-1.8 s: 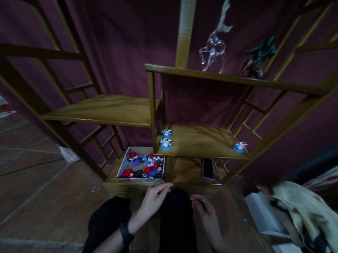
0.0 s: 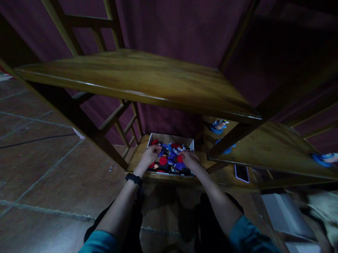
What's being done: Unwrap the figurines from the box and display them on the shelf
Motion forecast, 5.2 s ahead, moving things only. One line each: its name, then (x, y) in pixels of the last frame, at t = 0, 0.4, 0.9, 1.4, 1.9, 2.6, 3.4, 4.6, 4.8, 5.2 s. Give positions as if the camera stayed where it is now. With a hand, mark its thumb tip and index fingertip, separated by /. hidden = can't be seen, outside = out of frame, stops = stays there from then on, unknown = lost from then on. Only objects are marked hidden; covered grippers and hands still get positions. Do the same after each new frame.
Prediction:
right hand: (183, 155)/(179, 155) (171, 163)/(169, 160) (176, 153)/(174, 150) (180, 148)/(179, 147) (178, 146)/(178, 145) (175, 148)/(176, 143) stops

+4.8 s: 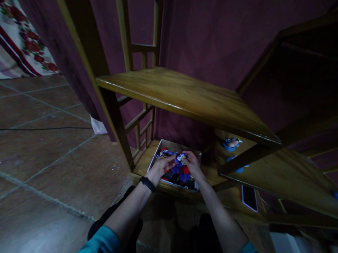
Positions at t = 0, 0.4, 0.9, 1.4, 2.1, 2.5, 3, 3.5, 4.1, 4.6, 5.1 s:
purple and white duck figurine: (180, 158) (180, 159) (179, 159) (179, 160) (179, 160) (178, 160) (179, 161) (178, 163) (178, 165) (177, 170) (189, 197)
left hand: (177, 156)/(175, 157) (177, 156)/(175, 157) (176, 156)/(174, 156) (176, 156)/(174, 157) (176, 157)/(173, 159) (175, 158)/(172, 159) (176, 160)/(174, 160) (175, 166)/(174, 163) (176, 169)/(174, 164) (173, 172)/(173, 169) (184, 205)/(180, 196)
right hand: (182, 159)/(183, 154) (183, 159)/(184, 154) (182, 160)/(183, 154) (182, 159)/(183, 154) (181, 160)/(181, 155) (180, 160)/(181, 154) (181, 163)/(180, 156) (181, 166)/(180, 161) (180, 168)/(179, 166) (185, 174)/(181, 168) (194, 209)/(191, 192)

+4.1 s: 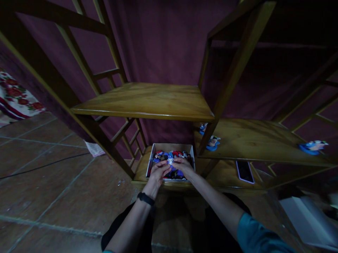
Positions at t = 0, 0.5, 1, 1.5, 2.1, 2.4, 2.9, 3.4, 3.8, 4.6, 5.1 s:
purple and white duck figurine: (171, 162) (168, 166) (177, 183) (184, 196) (181, 194) (186, 191) (190, 192) (196, 190) (213, 184) (238, 183) (250, 177)
left hand: (170, 166)/(167, 162) (166, 168)/(165, 166) (175, 190)/(171, 185) (185, 211)/(176, 201) (176, 202)/(173, 195) (183, 199)/(181, 194) (188, 201)/(185, 194) (195, 201)/(189, 189) (214, 200)/(205, 184) (249, 204)/(227, 181) (261, 197)/(239, 176)
right hand: (172, 164)/(172, 162) (174, 167)/(171, 163) (181, 191)/(178, 179) (186, 209)/(184, 197) (195, 203)/(187, 190) (198, 201)/(192, 189) (199, 199)/(193, 189) (207, 196)/(200, 184) (227, 198)/(218, 185) (258, 199)/(242, 182) (269, 193)/(252, 176)

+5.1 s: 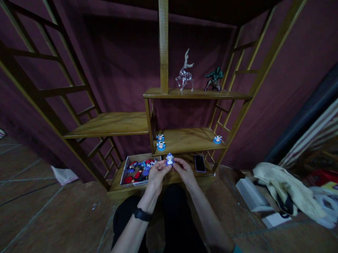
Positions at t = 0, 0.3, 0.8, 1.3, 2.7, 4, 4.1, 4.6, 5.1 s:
purple and white duck figurine: (170, 160) (170, 159) (175, 156) (178, 143) (173, 145) stops
left hand: (171, 167)/(167, 161) (171, 167)/(168, 162) (174, 163)/(171, 158) (168, 166)/(167, 161) (154, 180)/(153, 175) (143, 185)/(142, 181) (140, 184)/(140, 181) (124, 171)/(124, 168) (124, 162)/(125, 161)
right hand: (174, 164)/(173, 159) (175, 164)/(173, 159) (175, 164)/(173, 157) (177, 148)/(177, 144) (173, 149)/(173, 143) (175, 150)/(176, 140) (176, 150)/(178, 141) (153, 177)/(148, 176) (150, 166)/(147, 166)

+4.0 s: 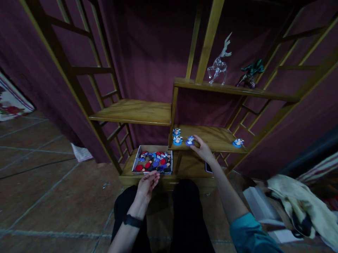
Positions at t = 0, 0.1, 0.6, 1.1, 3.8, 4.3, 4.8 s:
left hand: (156, 176)/(155, 172) (153, 175)/(153, 171) (138, 159)/(137, 156) (137, 150)/(138, 149) unknown
right hand: (192, 147)/(194, 136) (195, 147)/(197, 137) (166, 170)/(161, 168) (161, 158)/(158, 157) (166, 166)/(163, 160) (157, 166)/(155, 161) (154, 156)/(155, 155)

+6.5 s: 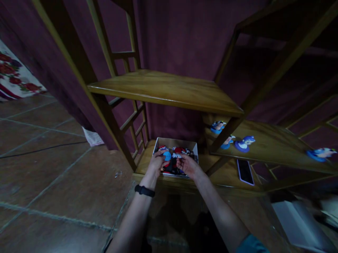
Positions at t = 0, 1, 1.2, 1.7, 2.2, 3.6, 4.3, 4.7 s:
light blue and white duck figurine: (167, 156) (174, 154) (174, 153) (176, 156) (177, 159) (174, 158) stops
left hand: (167, 158)/(167, 152) (174, 156)/(174, 155) (175, 157)/(174, 155) (175, 157)/(174, 156) (176, 159)/(174, 158) (173, 159)/(171, 157) stops

